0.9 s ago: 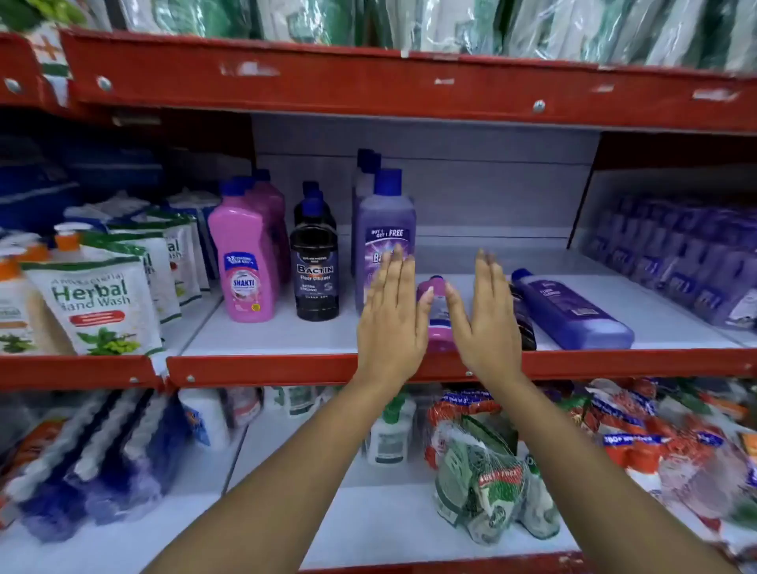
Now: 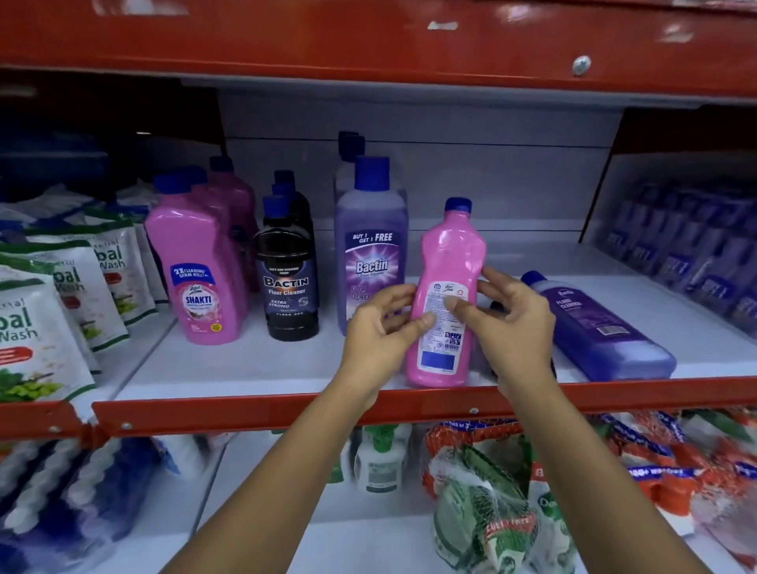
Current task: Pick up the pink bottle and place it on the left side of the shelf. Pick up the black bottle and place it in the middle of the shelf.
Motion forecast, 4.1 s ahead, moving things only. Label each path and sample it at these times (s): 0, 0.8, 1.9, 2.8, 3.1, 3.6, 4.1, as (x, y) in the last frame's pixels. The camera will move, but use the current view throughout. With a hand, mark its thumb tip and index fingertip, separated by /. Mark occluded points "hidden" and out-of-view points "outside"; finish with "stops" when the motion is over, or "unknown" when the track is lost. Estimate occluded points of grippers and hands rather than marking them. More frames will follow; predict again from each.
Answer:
pink Shakti cleaner bottle: (447, 296) (165, 287) (153, 294) stops
black Bactin cleaner bottle: (503, 343) (503, 343) (503, 343) (515, 338) (515, 326) (376, 299) (286, 303)
left hand: (433, 318)/(420, 288) (149, 310)/(137, 276) (175, 309)/(131, 288) (515, 332)/(498, 329) (518, 341)/(497, 310) (369, 320)/(358, 293) (260, 323)/(256, 306)
right hand: (449, 299)/(478, 266) (165, 314)/(205, 267) (188, 340)/(195, 280) (532, 324)/(533, 323) (527, 330)/(542, 306) (376, 347)/(405, 286) (277, 345)/(307, 284)

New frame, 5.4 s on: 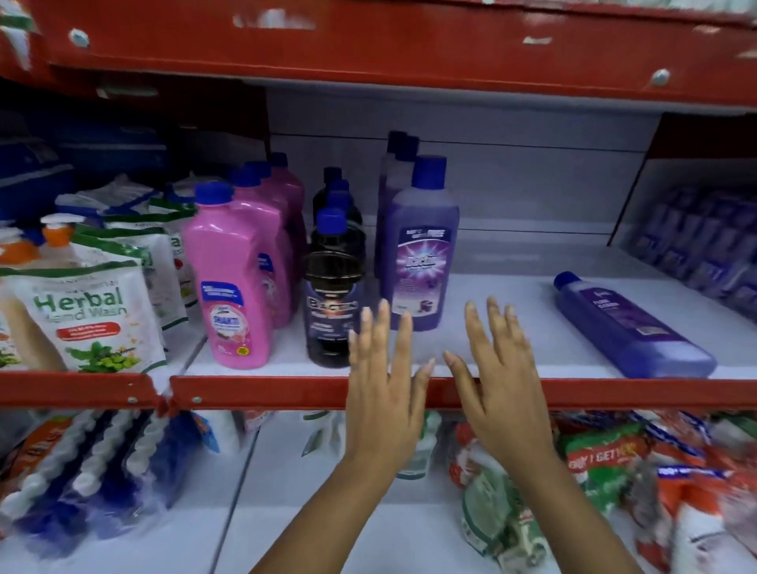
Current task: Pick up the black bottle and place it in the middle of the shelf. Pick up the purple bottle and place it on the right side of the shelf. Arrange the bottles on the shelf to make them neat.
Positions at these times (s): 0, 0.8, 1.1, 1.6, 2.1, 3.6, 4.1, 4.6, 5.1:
purple Bactin cleaner bottle: (633, 328) (638, 320) (629, 277) (458, 278) (444, 274) stops
left hand: (427, 362)/(403, 313) (646, 335)/(617, 308) (612, 332)/(593, 273) (440, 318)/(408, 278) (402, 301)/(414, 300) (280, 326)/(256, 304) (219, 308)/(208, 310) (311, 327)/(299, 280) (322, 366)/(297, 305)
right hand: (451, 355)/(470, 303) (646, 319)/(650, 313) (620, 322)/(641, 280) (455, 322)/(483, 284) (431, 362)/(455, 289) (354, 337)/(352, 309) (240, 321)/(258, 309) (340, 303)/(362, 288) (353, 323)/(357, 315)

